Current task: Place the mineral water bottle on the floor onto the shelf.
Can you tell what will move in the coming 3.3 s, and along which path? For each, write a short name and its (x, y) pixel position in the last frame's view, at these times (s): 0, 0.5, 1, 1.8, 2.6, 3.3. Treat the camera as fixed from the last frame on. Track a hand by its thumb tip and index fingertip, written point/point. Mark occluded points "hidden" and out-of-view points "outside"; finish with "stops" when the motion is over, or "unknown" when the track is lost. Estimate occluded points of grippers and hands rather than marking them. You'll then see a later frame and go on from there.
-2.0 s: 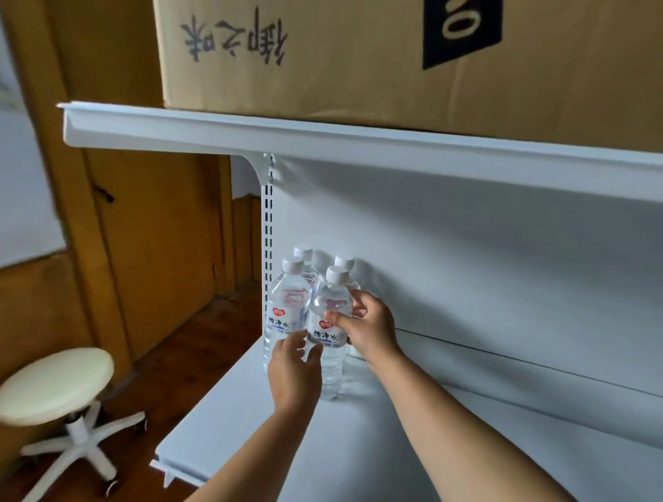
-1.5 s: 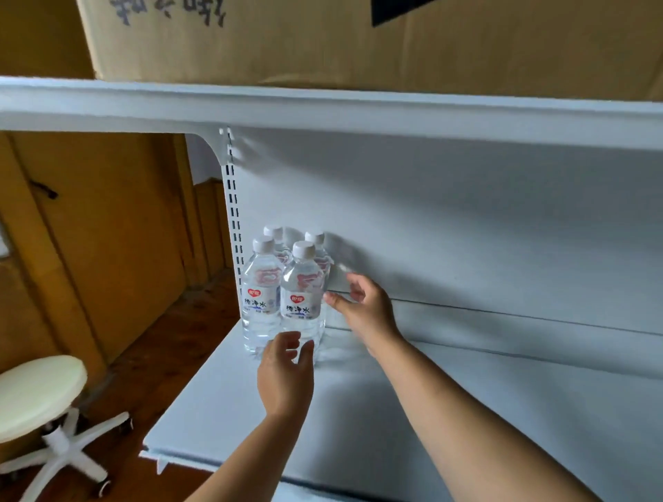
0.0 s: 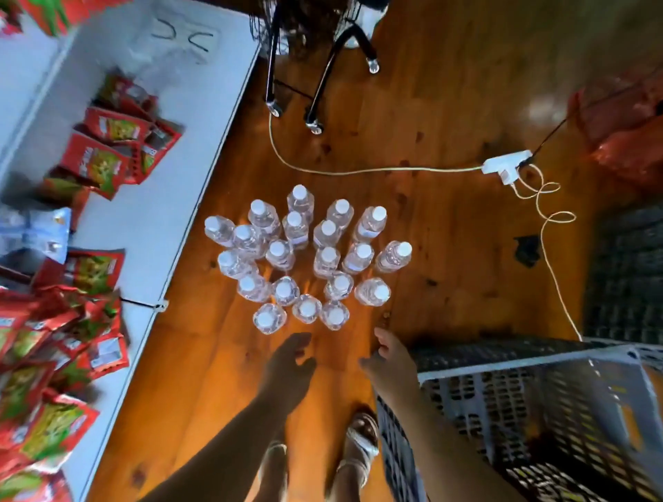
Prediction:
clear water bottle with white cap: (335, 315) (335, 315) (352, 328) hidden hidden hidden

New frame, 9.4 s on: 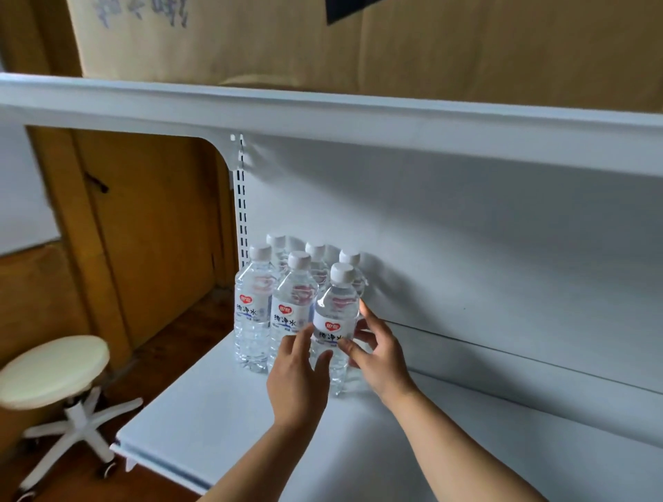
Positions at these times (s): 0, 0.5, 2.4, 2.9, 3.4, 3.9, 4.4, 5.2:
left hand: (329, 348)/(312, 320) (386, 397)/(377, 364) unknown
right hand: (336, 341)/(356, 299) (424, 371)/(440, 343) unknown

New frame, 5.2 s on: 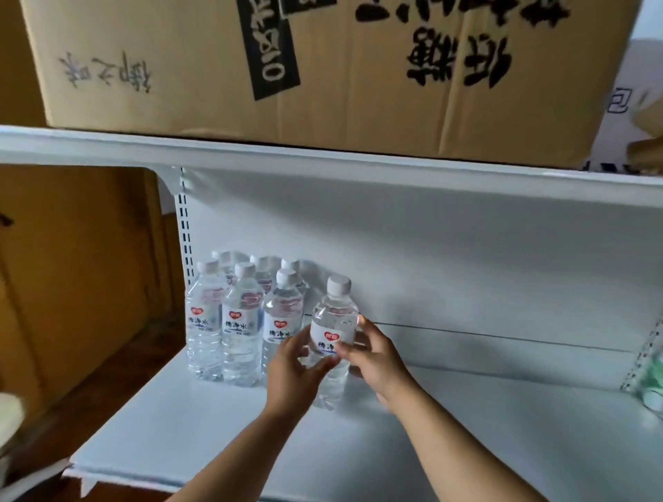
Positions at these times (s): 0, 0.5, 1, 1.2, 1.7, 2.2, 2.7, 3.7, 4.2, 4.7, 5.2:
clear water bottle with white cap: (333, 340) (330, 314) (320, 311) (320, 311) (320, 311) (316, 307) stops
left hand: (338, 359)/(323, 334) (332, 338)/(311, 310) (331, 343)/(299, 313) (329, 343)/(300, 313) (324, 356)/(305, 321) (416, 444)/(415, 406) unknown
right hand: (331, 345)/(335, 325) (331, 319)/(335, 302) (322, 320)/(337, 306) (322, 319)/(341, 309) (323, 320)/(339, 313) (465, 415)/(472, 411) unknown

